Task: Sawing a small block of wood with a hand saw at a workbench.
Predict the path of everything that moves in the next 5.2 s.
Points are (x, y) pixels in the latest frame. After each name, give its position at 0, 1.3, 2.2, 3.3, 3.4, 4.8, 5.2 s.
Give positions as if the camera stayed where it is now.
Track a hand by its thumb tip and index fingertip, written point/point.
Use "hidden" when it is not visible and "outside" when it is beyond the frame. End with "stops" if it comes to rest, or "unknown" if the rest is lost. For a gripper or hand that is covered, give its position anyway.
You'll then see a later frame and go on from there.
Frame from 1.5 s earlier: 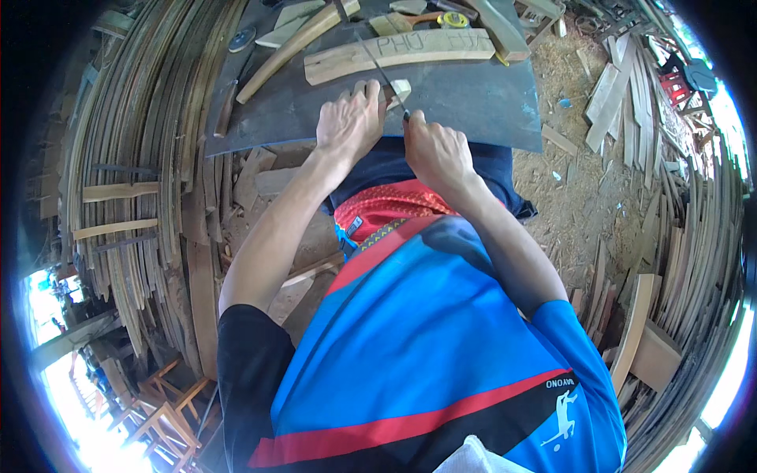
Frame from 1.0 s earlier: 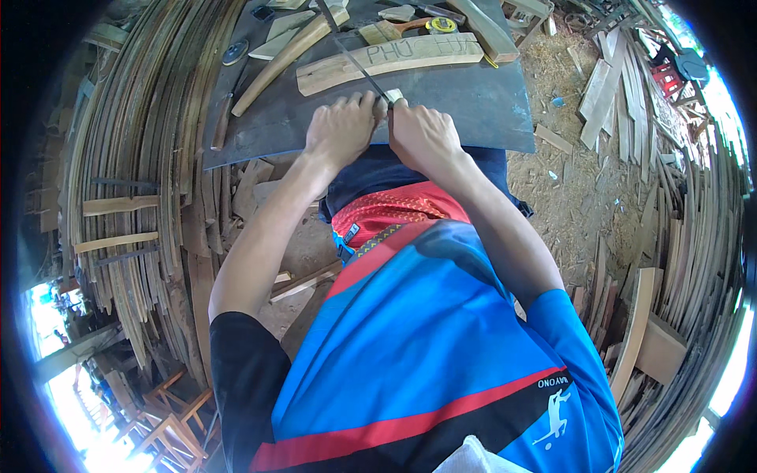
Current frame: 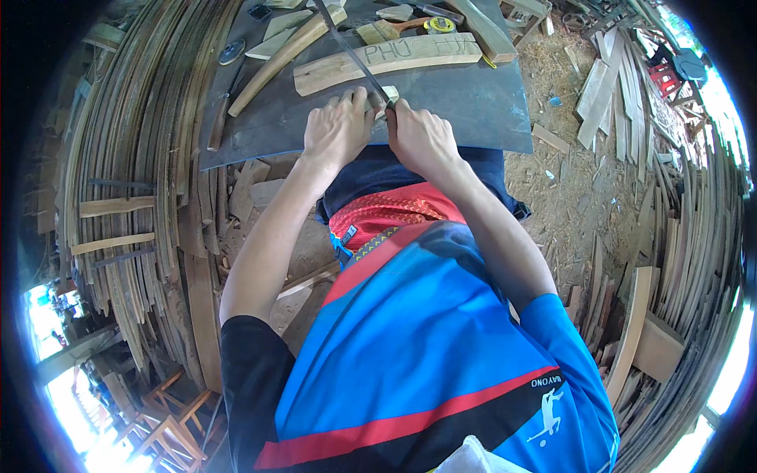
narrow hand saw with dark handle: (370, 78) (372, 82) (376, 86) (411, 132) stops
left hand: (374, 109)/(356, 103) (375, 102)/(354, 95) (373, 101)/(352, 96) (367, 96)/(350, 87) stops
right hand: (388, 113)/(403, 120) (395, 121)/(409, 130) (397, 126)/(410, 133) (443, 181)/(456, 187) (443, 183)/(456, 189) stops

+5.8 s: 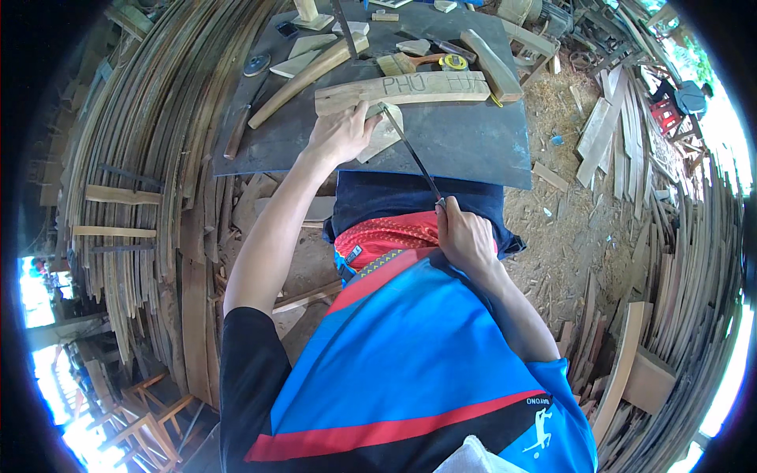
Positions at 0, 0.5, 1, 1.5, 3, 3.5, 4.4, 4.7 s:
narrow hand saw with dark handle: (415, 157) (404, 142) (381, 113) (410, 144) (382, 108) (387, 112) (392, 108) (396, 121)
small pale wood block: (384, 130) (387, 131) (391, 128) (388, 125) (410, 121) (403, 134) stops
left hand: (378, 117)/(360, 110) (380, 122)/(363, 113) (383, 128)/(365, 116) (387, 129)/(373, 119) (384, 127)/(371, 119) (355, 73)/(349, 83) (375, 98)/(368, 105) (378, 102)/(370, 114)
right hand: (440, 210)/(451, 216) (428, 191)/(441, 197) (407, 158)/(413, 157) (428, 187)/(438, 193) (394, 138)/(402, 139) (400, 140)/(404, 139) (407, 146)/(411, 150) (411, 163)/(419, 163)

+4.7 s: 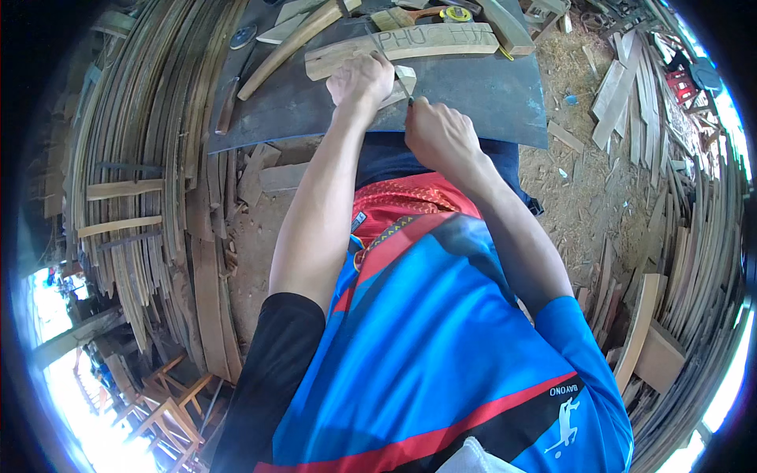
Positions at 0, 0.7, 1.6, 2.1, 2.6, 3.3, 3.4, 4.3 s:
narrow hand saw with dark handle: (396, 76) (393, 68) (402, 73) (413, 108) (394, 62) stops
left hand: (375, 57)/(368, 70) (375, 53)/(364, 63) (381, 56)/(371, 66) (378, 53)/(367, 65) (378, 53)/(370, 71) (394, 80)/(382, 77) (395, 90)/(381, 77) (398, 102)/(383, 84)
right hand: (415, 119)/(424, 119) (408, 106)/(415, 106) (412, 108)/(417, 109) (431, 158)/(445, 165) (418, 115)/(425, 114) (415, 106)/(422, 103) (414, 102)/(424, 105) (412, 99)/(422, 105)

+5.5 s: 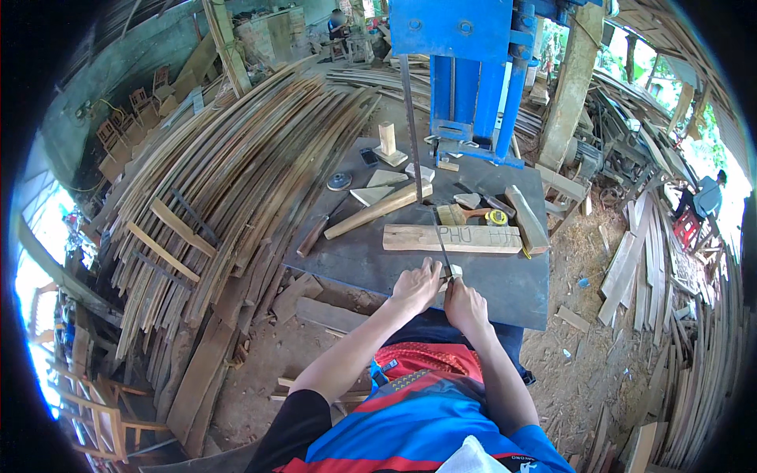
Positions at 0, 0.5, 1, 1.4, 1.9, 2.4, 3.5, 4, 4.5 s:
narrow hand saw with dark handle: (446, 255) (440, 260) (439, 264) (439, 266) (446, 276) (457, 302) (458, 286) (455, 286) (444, 259)
right hand: (451, 287)/(457, 289) (448, 293)/(453, 291) (443, 288)/(451, 287) (443, 288)/(449, 291) (452, 301)/(458, 307) (465, 343)/(472, 348) (468, 327)/(476, 333) (462, 325)/(470, 331) (451, 291)/(458, 290)

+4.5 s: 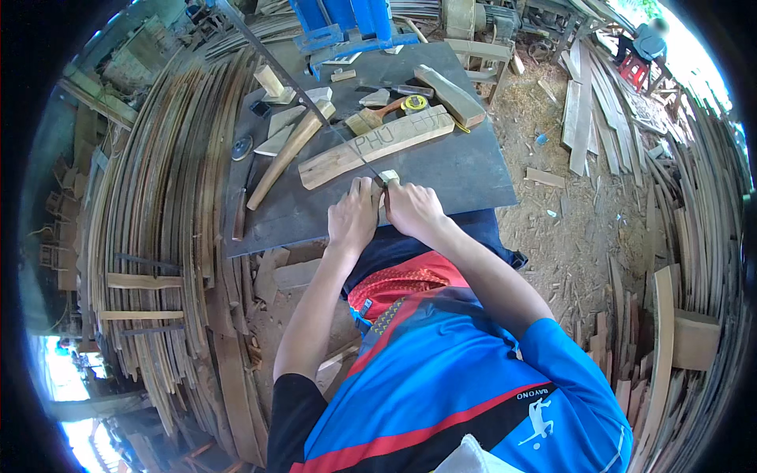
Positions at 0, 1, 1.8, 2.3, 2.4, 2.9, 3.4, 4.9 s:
narrow hand saw with dark handle: (370, 169) (411, 208) (422, 216) (422, 220) (423, 220) (437, 223) (417, 207) (413, 203)
right hand: (393, 200)/(400, 195) (436, 247)/(448, 251) (453, 268)/(471, 264) (443, 273)/(464, 267) (445, 273)/(461, 266) (448, 265)/(461, 265) (437, 256)/(452, 256) (442, 247)/(450, 247)

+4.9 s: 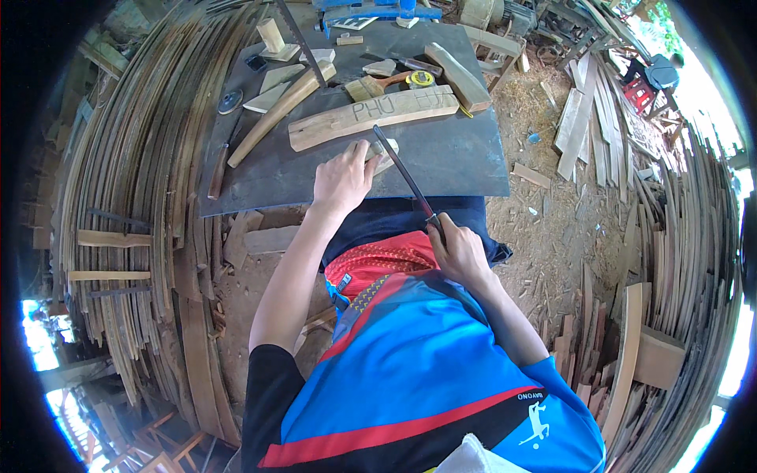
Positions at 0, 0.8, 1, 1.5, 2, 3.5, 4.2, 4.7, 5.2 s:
narrow hand saw with dark handle: (408, 180) (405, 183) (398, 170) (397, 180) (379, 153) (379, 165) stops
right hand: (432, 229)/(440, 230) (428, 233)/(438, 234) (417, 208)/(428, 210) (416, 227)/(428, 228) (392, 191)/(401, 191) (385, 187)/(396, 189) stops

